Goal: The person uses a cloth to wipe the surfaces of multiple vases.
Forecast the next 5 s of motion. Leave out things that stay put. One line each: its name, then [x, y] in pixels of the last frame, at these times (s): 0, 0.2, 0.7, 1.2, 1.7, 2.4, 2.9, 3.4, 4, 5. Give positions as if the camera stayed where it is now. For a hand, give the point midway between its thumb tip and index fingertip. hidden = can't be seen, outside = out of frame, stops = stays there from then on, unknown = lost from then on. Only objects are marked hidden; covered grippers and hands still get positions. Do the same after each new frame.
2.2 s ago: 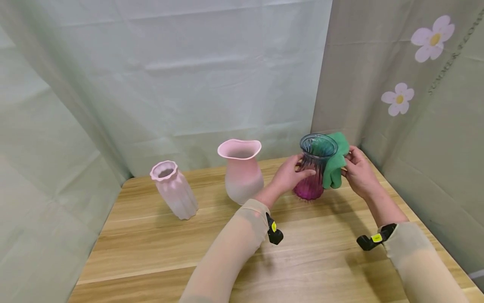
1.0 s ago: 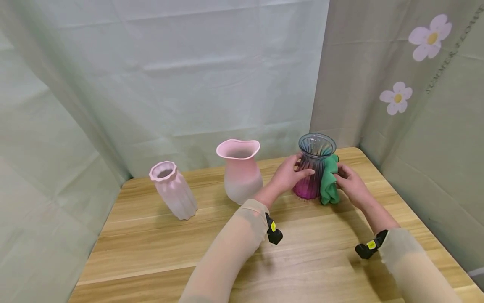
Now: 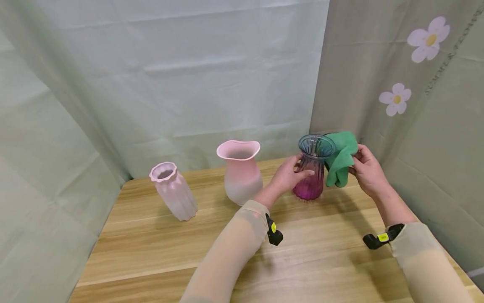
green cleaning cloth: [341, 157] [350, 157] [350, 161] [349, 161] [346, 159] [332, 161] [329, 180] [330, 180] [337, 156] [330, 179]
right hand: [340, 152] [351, 153] [351, 156] [349, 157] [345, 156] [325, 153] [322, 172] [323, 171] [334, 150] [322, 173]

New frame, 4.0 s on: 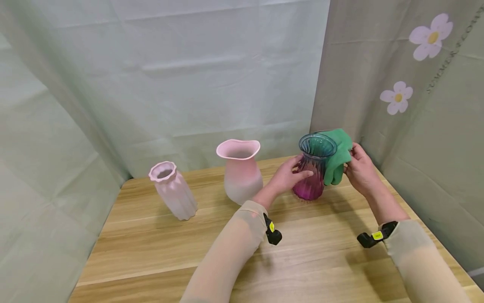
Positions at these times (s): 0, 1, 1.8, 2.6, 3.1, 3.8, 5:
green cleaning cloth: [337, 155] [331, 178] [331, 169] [340, 158] [347, 159] [346, 158] [332, 164]
right hand: [334, 149] [322, 172] [325, 161] [336, 153] [346, 155] [345, 155] [323, 156]

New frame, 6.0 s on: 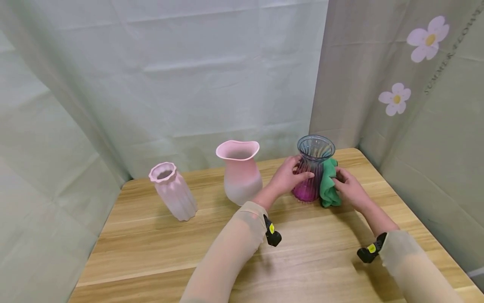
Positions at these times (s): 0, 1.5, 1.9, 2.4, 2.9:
green cleaning cloth: [329, 183] [329, 182] [329, 184] [330, 168] [336, 159]
right hand: [322, 175] [322, 173] [322, 175] [324, 160] [332, 154]

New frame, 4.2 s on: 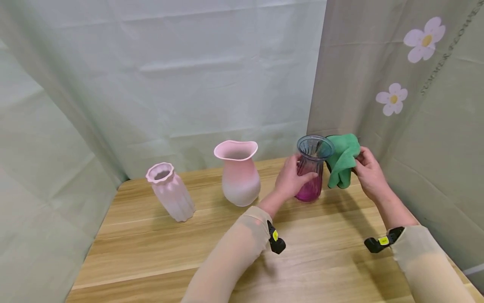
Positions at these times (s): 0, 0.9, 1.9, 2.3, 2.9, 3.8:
green cleaning cloth: [343, 158] [331, 164] [329, 185] [329, 175] [331, 164] [329, 183]
right hand: [342, 153] [322, 151] [321, 176] [324, 166] [325, 158] [320, 175]

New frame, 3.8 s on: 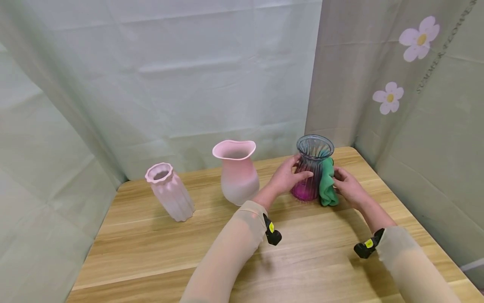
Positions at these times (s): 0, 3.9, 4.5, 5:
green cleaning cloth: [327, 182] [352, 219] [343, 238] [317, 244]
right hand: [318, 173] [347, 202] [325, 214] [303, 217]

